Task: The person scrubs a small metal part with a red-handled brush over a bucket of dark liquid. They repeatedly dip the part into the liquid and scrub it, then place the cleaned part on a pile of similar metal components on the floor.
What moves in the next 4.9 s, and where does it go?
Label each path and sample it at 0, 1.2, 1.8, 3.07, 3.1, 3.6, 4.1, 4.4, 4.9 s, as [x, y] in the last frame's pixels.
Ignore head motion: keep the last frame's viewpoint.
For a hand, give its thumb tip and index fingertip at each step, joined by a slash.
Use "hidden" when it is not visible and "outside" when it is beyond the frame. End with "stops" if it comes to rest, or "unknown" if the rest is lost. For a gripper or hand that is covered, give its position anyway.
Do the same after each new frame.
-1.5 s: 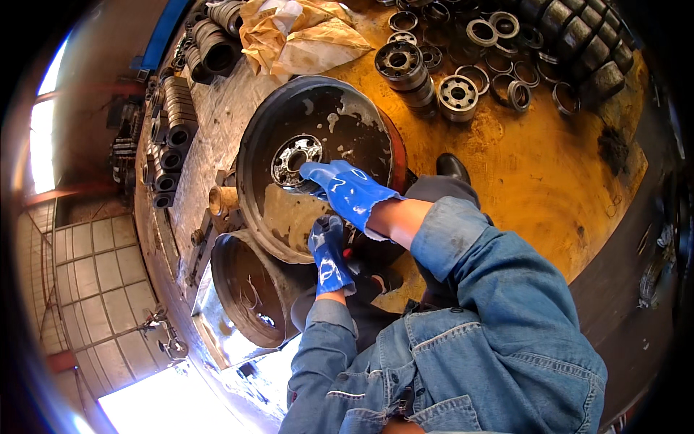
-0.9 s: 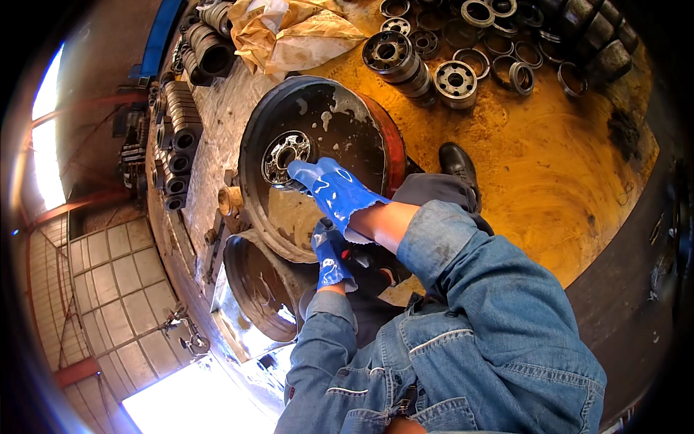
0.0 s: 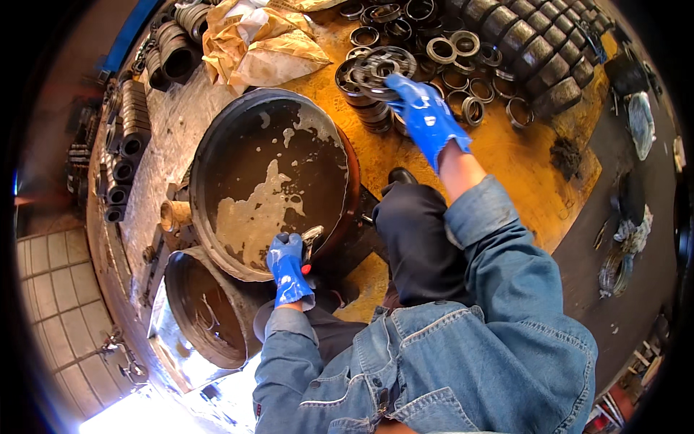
round perforated steel part: [384, 72] [415, 105] hidden [412, 105] stops
red-handled brush: [309, 248] [309, 248] [309, 248] [285, 134] [287, 133] [296, 119] [301, 108] stops
left hand: [294, 235]/[288, 238] [297, 243]/[289, 244] [286, 237]/[281, 232] [285, 149]/[257, 143] [285, 145]/[256, 138] [304, 156]/[301, 143] [321, 184]/[319, 171] [320, 195]/[321, 186] [314, 218]/[316, 207]
right hand: [402, 92]/[393, 82] [423, 123]/[424, 125] [325, 152]/[330, 142] [289, 146]/[307, 151] [291, 146]/[308, 150] [299, 130]/[310, 134] [300, 115]/[309, 121] [299, 114]/[308, 119] [293, 114]/[301, 120]

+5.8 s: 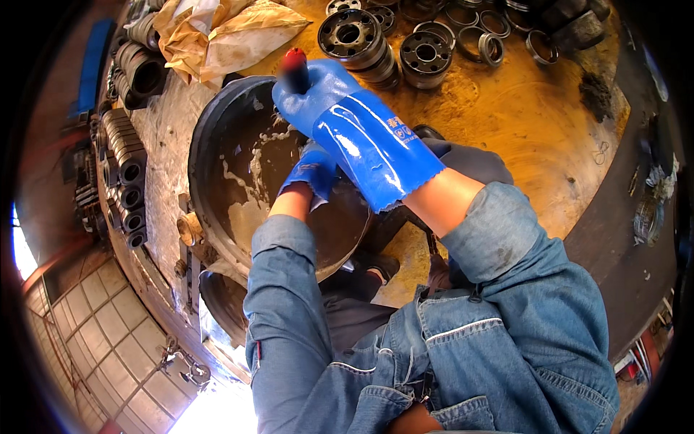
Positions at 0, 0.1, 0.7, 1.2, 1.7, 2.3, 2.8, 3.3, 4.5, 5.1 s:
red-handled brush: [295, 78] [289, 78] [279, 96] [295, 171] [294, 210] [299, 208] [308, 196] [318, 173] [338, 203] [328, 210]
round perforated brass-toned part: hidden hidden [330, 175] [304, 239] [309, 241] [304, 239] [306, 237] [315, 225] [324, 233] [320, 233]
left hand: [326, 167]/[325, 155] [303, 179]/[300, 163] [334, 193]/[323, 168] [294, 246]/[292, 234] [296, 251]/[297, 239] [295, 254]/[296, 244] [297, 241]/[298, 231] [302, 229]/[307, 222] [301, 240]/[301, 224] [302, 238]/[300, 228]
right hand: [274, 79]/[293, 99] [267, 80]/[286, 99] [260, 115]/[277, 119] [277, 185]/[291, 186] [279, 227]/[289, 222] [287, 229]/[296, 222] [293, 210]/[306, 199] [304, 194]/[316, 188] [328, 228]/[338, 211] [317, 245]/[330, 235]

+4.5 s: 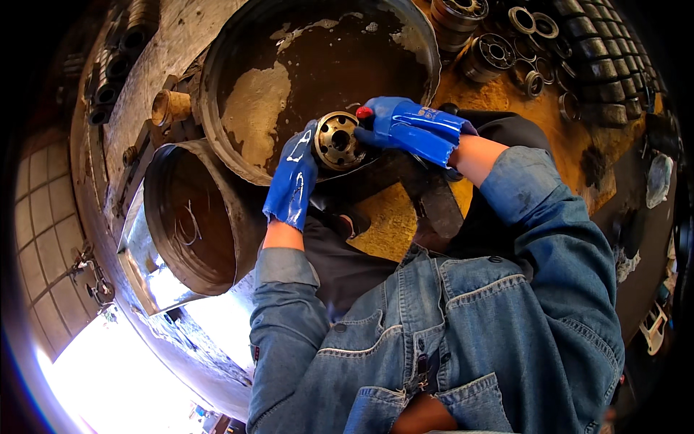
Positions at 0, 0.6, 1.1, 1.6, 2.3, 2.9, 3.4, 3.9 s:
red-handled brush: [365, 120] [357, 119] [362, 129] [349, 129] [335, 122] [360, 151] [352, 143] [374, 100]
left hand: [313, 135]/[319, 121] [314, 135]/[315, 126] [309, 137]/[313, 128] [301, 143]/[301, 130] [305, 141]/[306, 126] [309, 139]/[314, 124] [312, 138]/[315, 122] [304, 145]/[308, 124]
right hand: [355, 132]/[366, 124] [340, 140]/[352, 140] [358, 138]/[362, 132] [333, 147]/[334, 145] [323, 121]/[326, 117] [344, 142]/[323, 142] [343, 135]/[325, 127] [363, 104]/[373, 101]

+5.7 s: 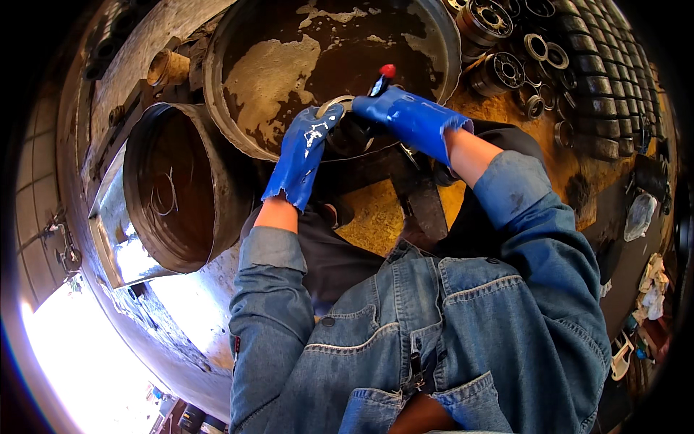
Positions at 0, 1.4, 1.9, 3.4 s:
red-handled brush: [373, 95] [380, 64] [401, 74] [379, 78]
round perforated brass-toned part: [345, 126] [352, 113] [362, 114] [343, 120]
left hand: [341, 109]/[334, 116] [362, 134]/[344, 96] [357, 134]/[342, 95] [351, 142]/[341, 120]
right hand: [355, 112]/[360, 113] [363, 69]/[377, 77] [393, 77]/[394, 88] [378, 75]/[384, 91]

